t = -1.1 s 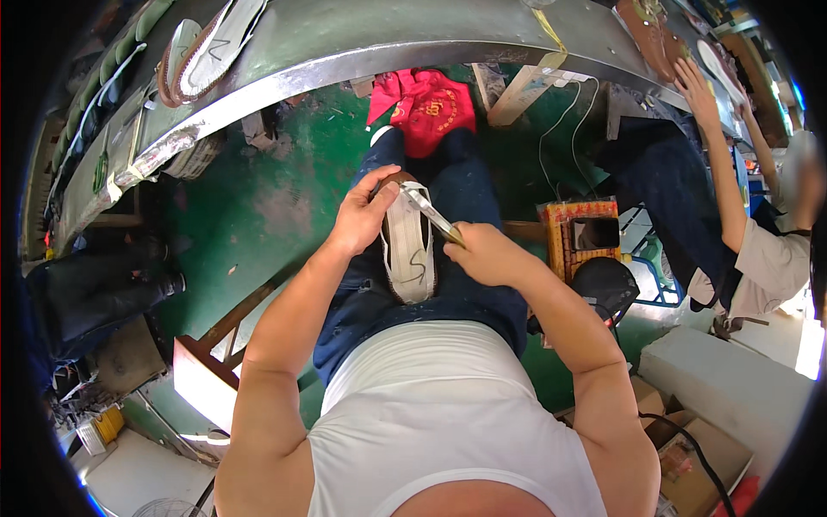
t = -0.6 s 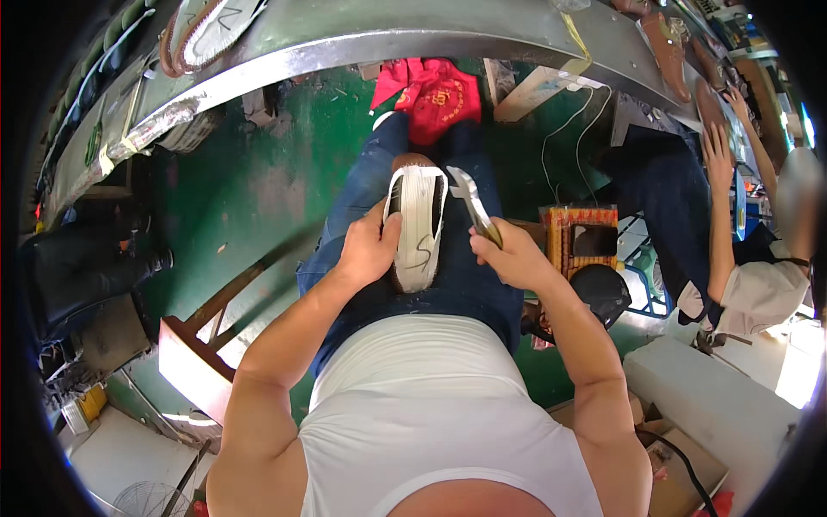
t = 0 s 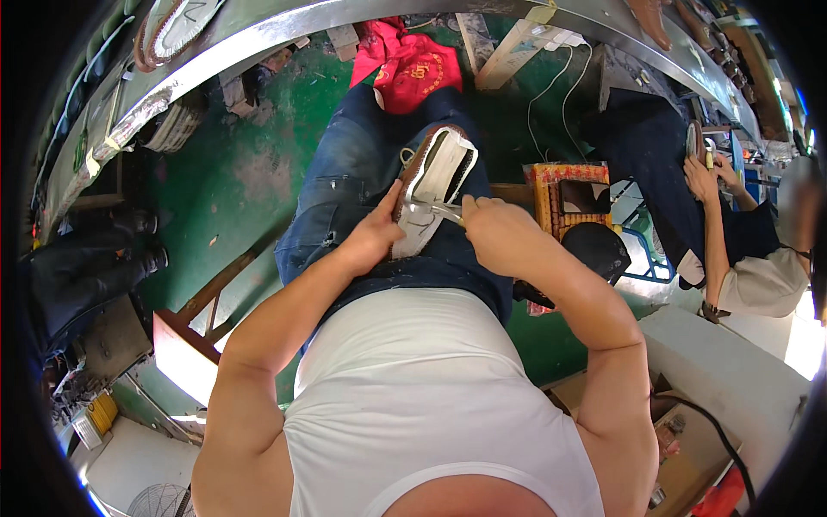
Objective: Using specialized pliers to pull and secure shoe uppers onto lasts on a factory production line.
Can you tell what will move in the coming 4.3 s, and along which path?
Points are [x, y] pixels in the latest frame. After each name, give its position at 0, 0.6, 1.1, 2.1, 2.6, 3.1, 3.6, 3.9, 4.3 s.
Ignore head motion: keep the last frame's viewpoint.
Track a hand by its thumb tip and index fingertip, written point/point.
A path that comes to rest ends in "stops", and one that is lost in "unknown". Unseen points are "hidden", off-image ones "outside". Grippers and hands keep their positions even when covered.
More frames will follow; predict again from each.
metal lasting pliers: [447, 211] [448, 190] [462, 145] [497, 177] [454, 208] [448, 203] [459, 205] [466, 202] [477, 161]
brown shoe on last with white insole: [432, 187] [424, 179] [424, 179] [411, 183] [412, 193] [416, 197] [423, 193] [426, 190] [429, 188]
left hand: [403, 218]/[406, 182] [389, 174]/[391, 163] [417, 195]/[425, 158] [433, 141]/[407, 98] [393, 186]/[390, 185] [394, 187]/[400, 177] [414, 196]/[398, 157] [421, 194]/[431, 160] [421, 196]/[427, 159]
right hand: [473, 234]/[469, 211] [460, 214]/[466, 195] [464, 176]/[471, 177] [490, 192]/[486, 195] [468, 236]/[468, 227] [462, 225]/[469, 217] [469, 229]/[469, 228] [486, 225]/[475, 227] [486, 169]/[476, 187]

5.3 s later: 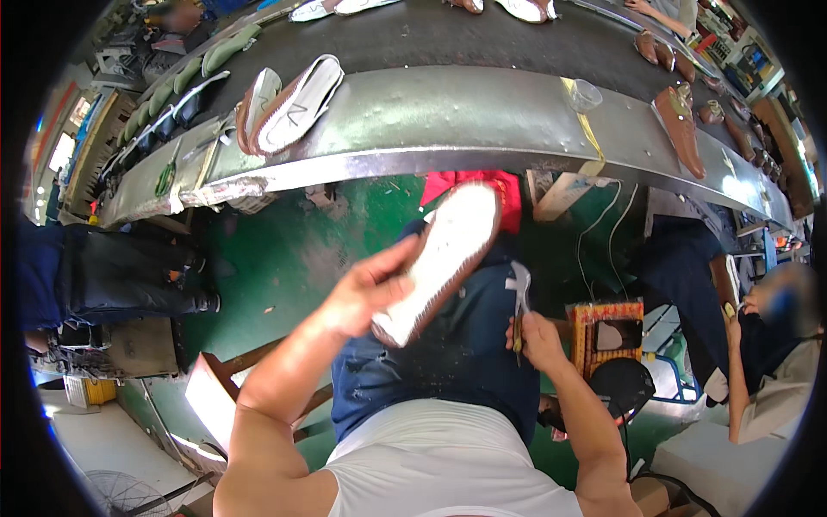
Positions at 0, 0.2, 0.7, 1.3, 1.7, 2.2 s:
metal lasting pliers: [519, 308] [509, 309] [517, 285] [514, 309] [489, 343] [486, 340]
brown shoe on last with white insole: [439, 261] [431, 99] [438, 37] [451, 36] hidden hidden
brown shoe on last with white insole: [298, 106] [298, 106] [298, 106] [331, 148] [445, 323] [452, 328]
left hand: [412, 281]/[414, 242] [410, 102]/[403, 81] [434, 52]/[432, 33] [346, 84]/[359, 72] [449, 290]/[444, 255] [446, 292]/[450, 258]
right hand: [525, 314]/[510, 325] [514, 311]/[501, 323] [523, 289]/[506, 304] [508, 325]/[502, 327] [489, 372]/[486, 357] [482, 358]/[472, 353]

